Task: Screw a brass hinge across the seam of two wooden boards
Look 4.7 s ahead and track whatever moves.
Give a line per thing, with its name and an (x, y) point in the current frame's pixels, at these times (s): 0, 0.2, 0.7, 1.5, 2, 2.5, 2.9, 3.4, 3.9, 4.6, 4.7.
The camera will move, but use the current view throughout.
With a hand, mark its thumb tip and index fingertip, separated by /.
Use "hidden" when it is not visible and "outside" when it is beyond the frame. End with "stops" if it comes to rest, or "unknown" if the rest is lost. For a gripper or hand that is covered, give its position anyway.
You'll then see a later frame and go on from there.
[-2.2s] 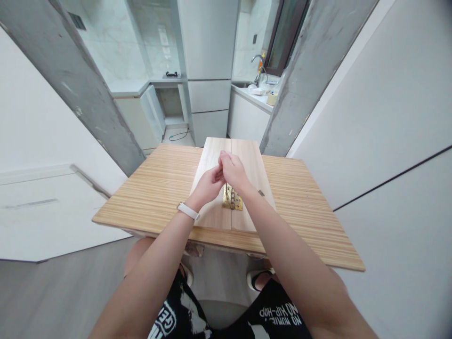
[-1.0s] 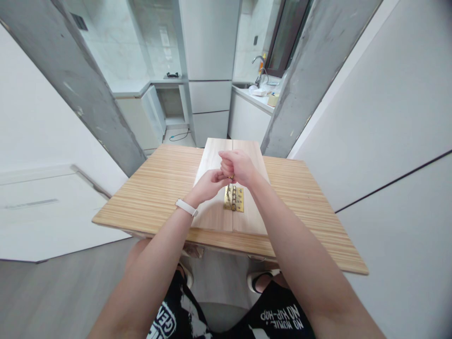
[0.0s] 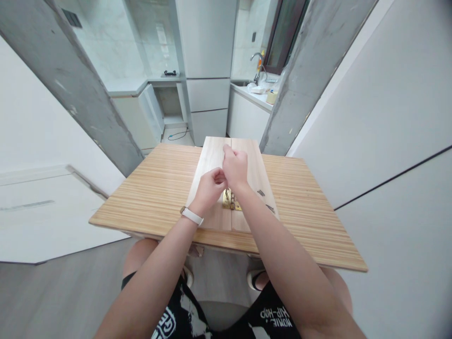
yellow and black screwdriver: (227, 188) (230, 177) (227, 184) (227, 174) (227, 188) (227, 172) (229, 172) (230, 174) (227, 173) (228, 176) (229, 177)
left hand: (231, 183)/(231, 179) (233, 180)/(234, 177) (229, 180)/(230, 184) (231, 178)/(234, 178) (228, 183)/(231, 182) (233, 177)/(234, 172) (237, 178)/(234, 176) (215, 189)/(219, 183) stops
right hand: (225, 145)/(231, 162) (219, 148)/(231, 161) (218, 145)/(222, 161) (214, 146)/(227, 164) (226, 146)/(228, 163) (219, 144)/(222, 163) (220, 161)/(234, 164) (229, 165)/(228, 167) (221, 172)/(224, 166) (224, 168)/(227, 169) (225, 171)/(226, 169)

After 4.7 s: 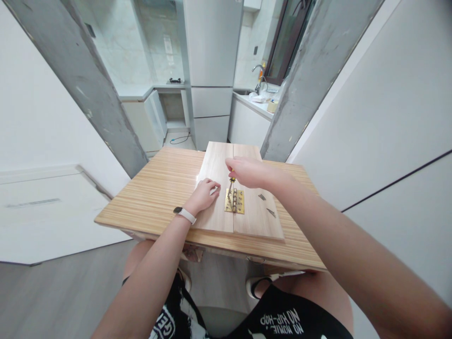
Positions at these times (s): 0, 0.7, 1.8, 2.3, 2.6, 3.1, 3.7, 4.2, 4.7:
right hand: (229, 174)/(230, 173) (226, 171)/(230, 173) (229, 177)/(228, 177) (225, 169)/(232, 170) (229, 175)/(228, 174) (226, 171)/(234, 170) (227, 175)/(223, 167) (230, 157)/(234, 167) (234, 144)/(229, 163)

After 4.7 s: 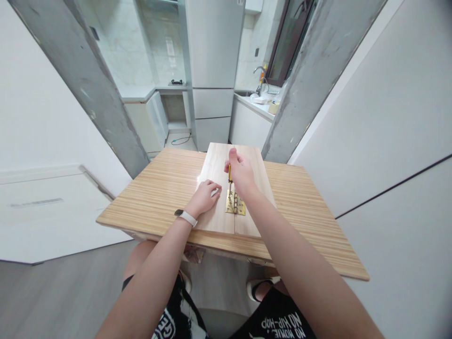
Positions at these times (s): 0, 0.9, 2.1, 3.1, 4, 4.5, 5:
yellow and black screwdriver: (230, 177) (232, 178) (227, 188) (228, 174) (230, 174) (233, 173) (236, 173)
right hand: (234, 145)/(229, 164) (230, 144)/(230, 165) (235, 147)/(230, 167) (225, 146)/(226, 169) (246, 150)/(231, 167) (244, 146)/(230, 167) (255, 146)/(236, 167)

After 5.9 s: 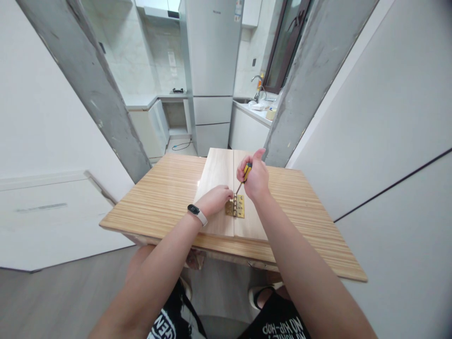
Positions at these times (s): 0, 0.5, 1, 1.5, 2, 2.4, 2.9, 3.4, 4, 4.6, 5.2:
yellow and black screwdriver: (246, 175) (278, 180) (312, 194) (288, 187) (255, 183) (251, 184) (245, 187) (246, 187) (246, 186) (246, 179) (246, 180)
small metal screw: (232, 198) (242, 195) (267, 206) (266, 204) hidden hidden hidden hidden hidden hidden hidden
left hand: (231, 196)/(233, 201) (241, 194)/(242, 197) (260, 203)/(262, 206) (229, 191)/(232, 191) (225, 197)/(227, 197) (225, 197)/(227, 197) (225, 198)/(228, 198) (225, 197)/(228, 197) (229, 195)/(230, 192) (246, 184)/(250, 180) (248, 185)/(247, 183)
right hand: (268, 149)/(243, 169) (308, 153)/(278, 174) (353, 170)/(312, 189) (306, 164)/(291, 184) (261, 161)/(258, 180) (254, 161)/(252, 179) (252, 159)/(246, 180) (254, 162)/(246, 178) (241, 162)/(253, 175) (241, 167)/(248, 168) (247, 173)/(250, 178)

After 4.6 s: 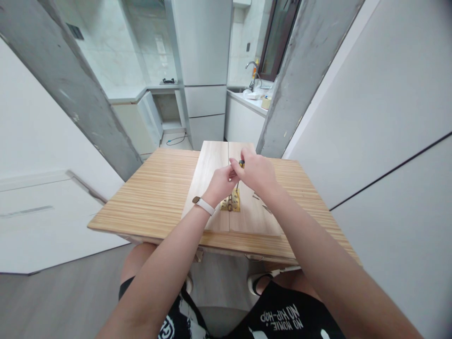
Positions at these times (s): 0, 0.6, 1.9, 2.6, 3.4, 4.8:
right hand: (234, 159)/(242, 160) (241, 166)/(244, 170) (241, 166)/(243, 172) (242, 171)/(235, 168) (245, 168)/(244, 169) (243, 170)/(241, 170)

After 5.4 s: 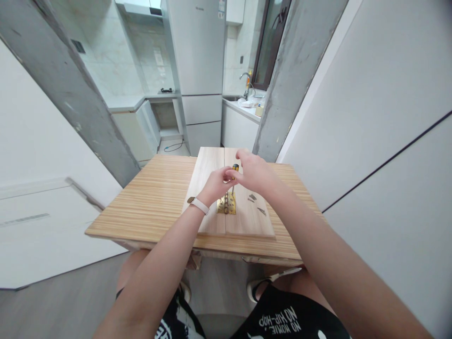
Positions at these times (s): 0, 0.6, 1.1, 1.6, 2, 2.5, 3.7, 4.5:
right hand: (230, 171)/(234, 163) (237, 172)/(234, 173) (232, 174)/(235, 165) (235, 172)/(235, 174) (241, 176)/(233, 177) (233, 170)/(239, 171) (234, 171)/(235, 171) (233, 168)/(239, 169)

